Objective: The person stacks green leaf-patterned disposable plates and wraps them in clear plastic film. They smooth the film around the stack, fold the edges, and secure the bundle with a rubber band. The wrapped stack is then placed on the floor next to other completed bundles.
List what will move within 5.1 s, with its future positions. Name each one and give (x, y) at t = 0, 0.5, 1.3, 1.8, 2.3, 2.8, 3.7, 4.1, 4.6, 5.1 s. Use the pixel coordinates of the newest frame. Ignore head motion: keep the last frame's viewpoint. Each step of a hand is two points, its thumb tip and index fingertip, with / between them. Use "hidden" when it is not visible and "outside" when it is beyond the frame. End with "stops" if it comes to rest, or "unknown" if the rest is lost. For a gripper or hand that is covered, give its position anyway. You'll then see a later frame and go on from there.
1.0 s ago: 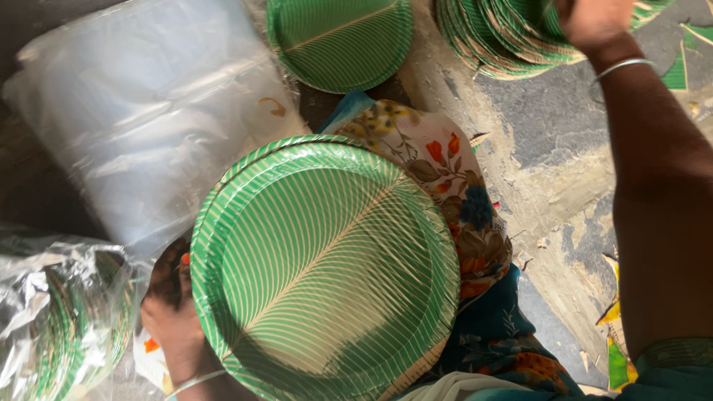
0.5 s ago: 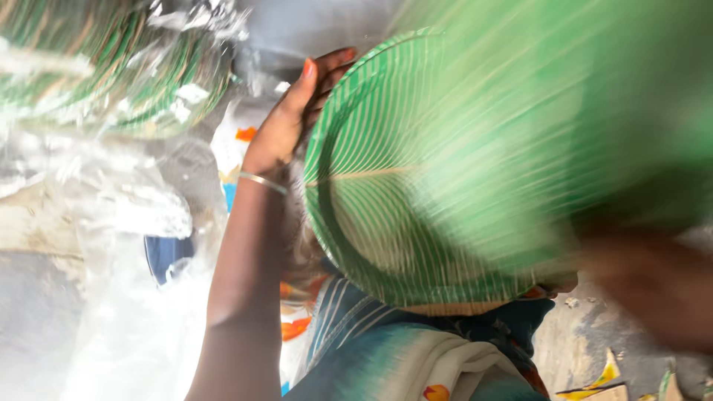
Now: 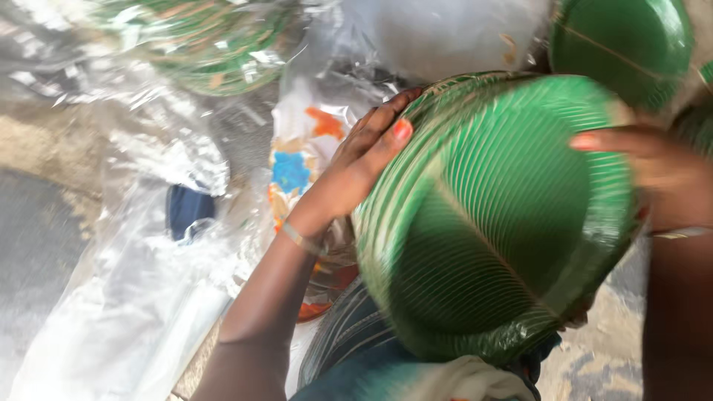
small bunch of green leaf-patterned plates: (510, 217) (489, 218) stops
clear plastic bag: (446, 28) (446, 28) outside (537, 45) (540, 25) (587, 79) (629, 79) (605, 139) (604, 36) outside
left hand: (398, 125)/(404, 100) (347, 70)/(348, 62) outside (423, 13)/outside outside (458, 99)/(470, 60) (534, 64)/(525, 46) (618, 56)/(589, 58) (412, 19)/outside outside
right hand: (572, 143)/(563, 90) (560, 156)/(544, 113) (667, 39)/(695, 35) (624, 114)/(657, 55) (584, 102)/(639, 9) (671, 63)/(701, 38) (697, 70)/outside (518, 196)/(544, 192) outside outside

